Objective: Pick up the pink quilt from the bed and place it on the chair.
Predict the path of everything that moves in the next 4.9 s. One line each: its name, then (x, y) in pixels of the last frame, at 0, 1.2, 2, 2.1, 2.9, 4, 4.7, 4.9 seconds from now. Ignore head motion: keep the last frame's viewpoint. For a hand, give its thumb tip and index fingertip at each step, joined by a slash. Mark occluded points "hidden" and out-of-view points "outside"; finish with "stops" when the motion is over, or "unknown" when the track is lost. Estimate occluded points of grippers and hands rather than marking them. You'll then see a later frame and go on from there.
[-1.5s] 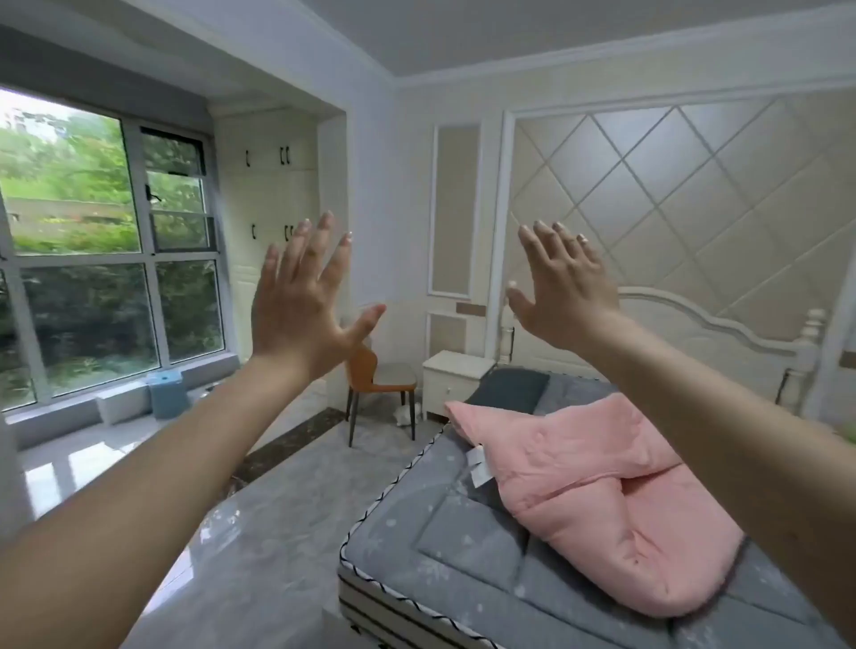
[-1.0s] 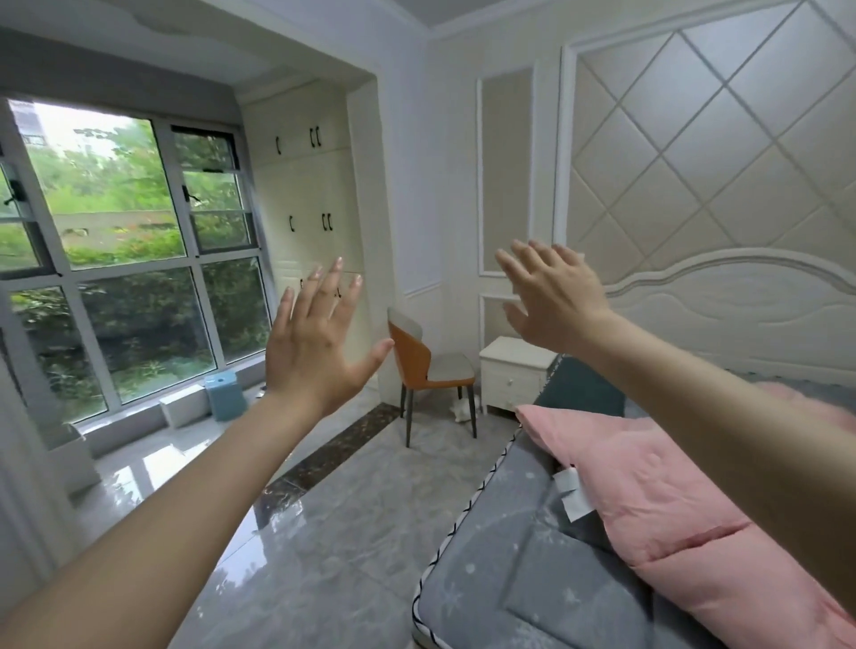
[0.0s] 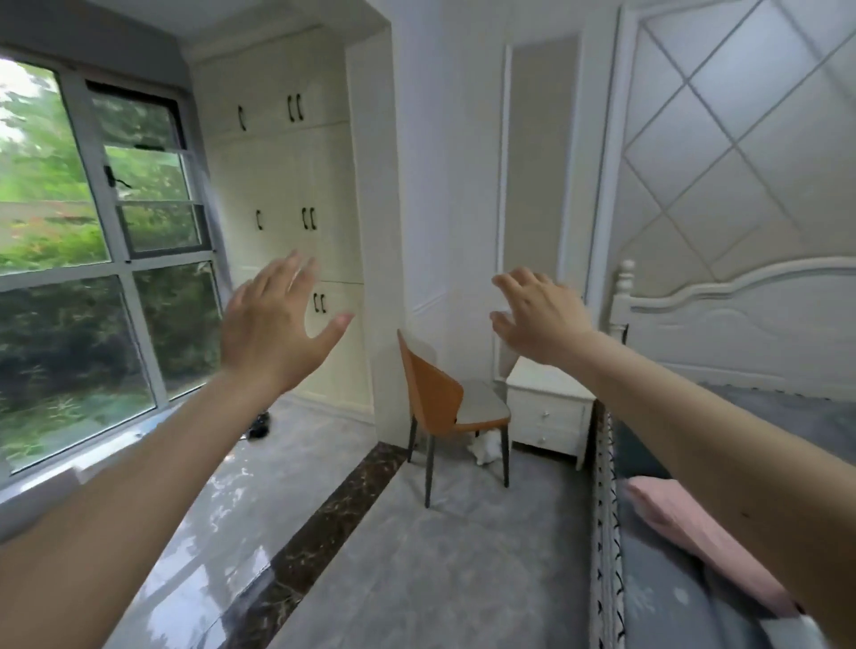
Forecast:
pink quilt: (702, 535) (702, 535) (702, 535) (702, 535) (702, 535) outside outside outside
left hand: (346, 311)/(312, 262) (597, 272)/(609, 258) (761, 356)/(787, 353) (782, 365)/(812, 364) outside outside outside outside
right hand: (493, 308)/(499, 281) (706, 291)/(731, 277) (846, 417)/outside (845, 426)/outside outside outside outside outside

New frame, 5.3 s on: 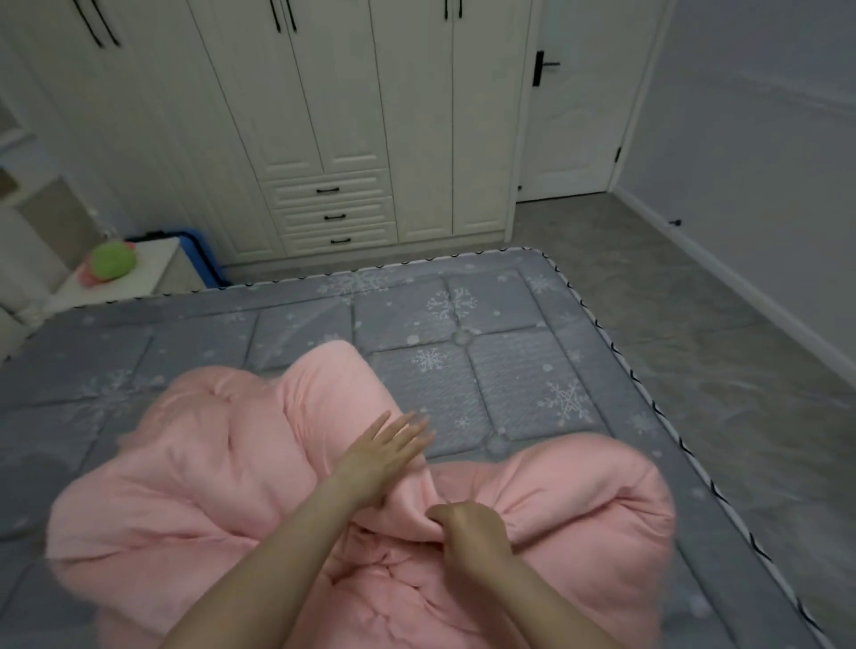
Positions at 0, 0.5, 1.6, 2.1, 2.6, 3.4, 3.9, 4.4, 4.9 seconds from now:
pink quilt: (361, 515) (380, 525) (326, 556) (339, 592) outside outside outside outside outside
left hand: (389, 493)/(422, 434) (365, 494)/(361, 494) (180, 629)/(190, 592) outside outside outside outside outside outside
right hand: (446, 535)/(429, 520) (505, 542)/(490, 479) (409, 578)/(425, 551) outside outside outside outside outside outside

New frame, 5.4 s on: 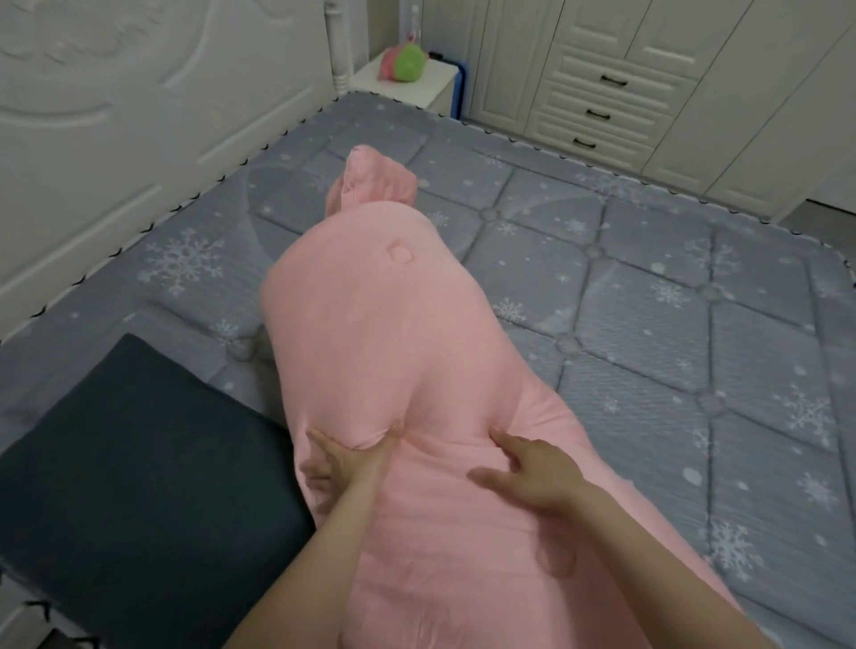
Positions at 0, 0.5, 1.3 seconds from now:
pink quilt: (435, 442) (441, 390) (431, 395)
left hand: (406, 418)/(309, 430) (408, 398)/(344, 400) (405, 406)/(357, 404)
right hand: (470, 473)/(490, 429) (501, 381)/(527, 369) (502, 390)/(525, 378)

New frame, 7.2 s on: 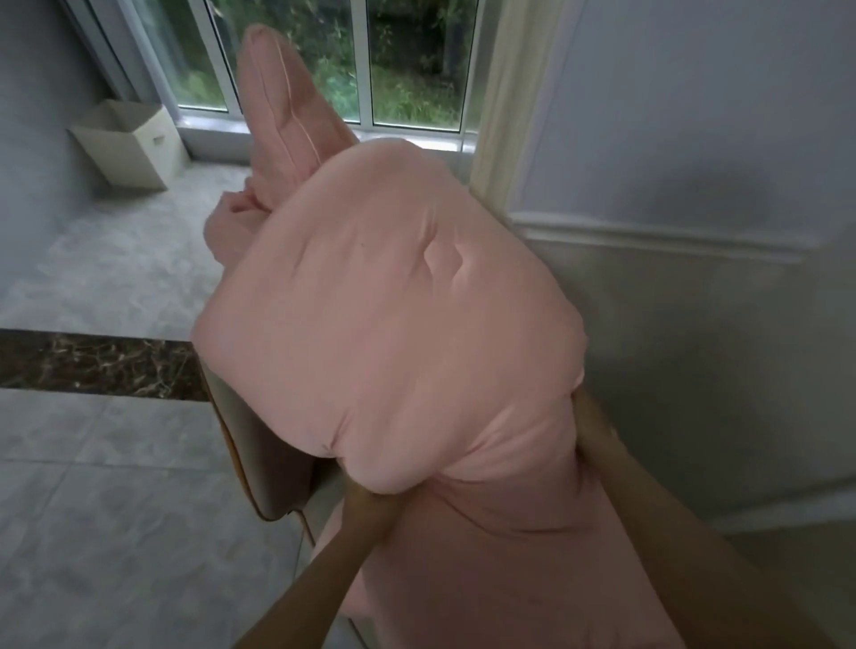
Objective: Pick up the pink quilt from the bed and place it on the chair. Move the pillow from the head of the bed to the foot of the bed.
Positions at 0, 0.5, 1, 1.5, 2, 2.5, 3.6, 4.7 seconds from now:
pink quilt: (435, 388) (442, 418) (440, 463) (434, 538) (457, 545) (572, 522) stops
left hand: (408, 480)/(376, 460) (396, 486)/(363, 491) (439, 559)/(351, 516) outside/(556, 533) (470, 586)/(501, 446) (479, 588)/(480, 459) outside/(808, 591) unknown
right hand: (560, 366)/(549, 388) (603, 414)/(600, 400) (549, 510)/(567, 464) (566, 525)/(593, 475) (572, 584)/(597, 496) (555, 570)/(587, 456) outside unknown

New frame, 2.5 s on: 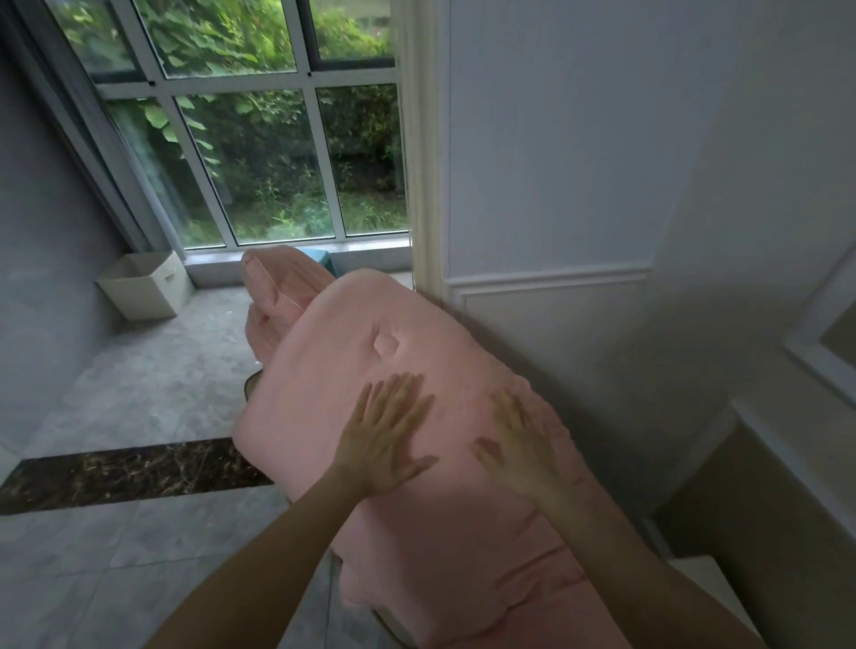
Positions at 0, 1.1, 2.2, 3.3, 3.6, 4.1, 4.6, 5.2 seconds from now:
left hand: (435, 456)/(426, 394) (548, 460)/(559, 401) unknown
right hand: (472, 442)/(489, 392) (720, 550)/(813, 517) unknown

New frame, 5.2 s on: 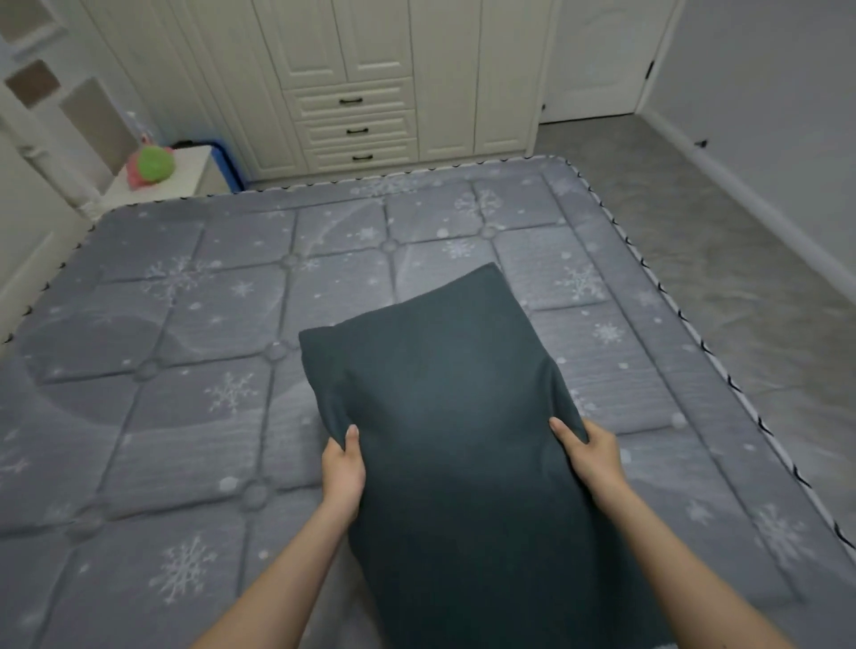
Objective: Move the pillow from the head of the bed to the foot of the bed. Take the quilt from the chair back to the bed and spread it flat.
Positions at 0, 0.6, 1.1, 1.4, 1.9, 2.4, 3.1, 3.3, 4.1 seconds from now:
dark green pillow: (468, 468) (540, 213) (513, 248) (513, 248) hidden hidden hidden hidden hidden
left hand: (351, 428)/(353, 427) (450, 91)/(397, 101) (410, 201)/(376, 188) (239, 290)/(204, 265) unknown
right hand: (552, 423)/(552, 427) (680, 88)/(703, 95) (562, 210)/(575, 205) (409, 239)/(420, 224) unknown

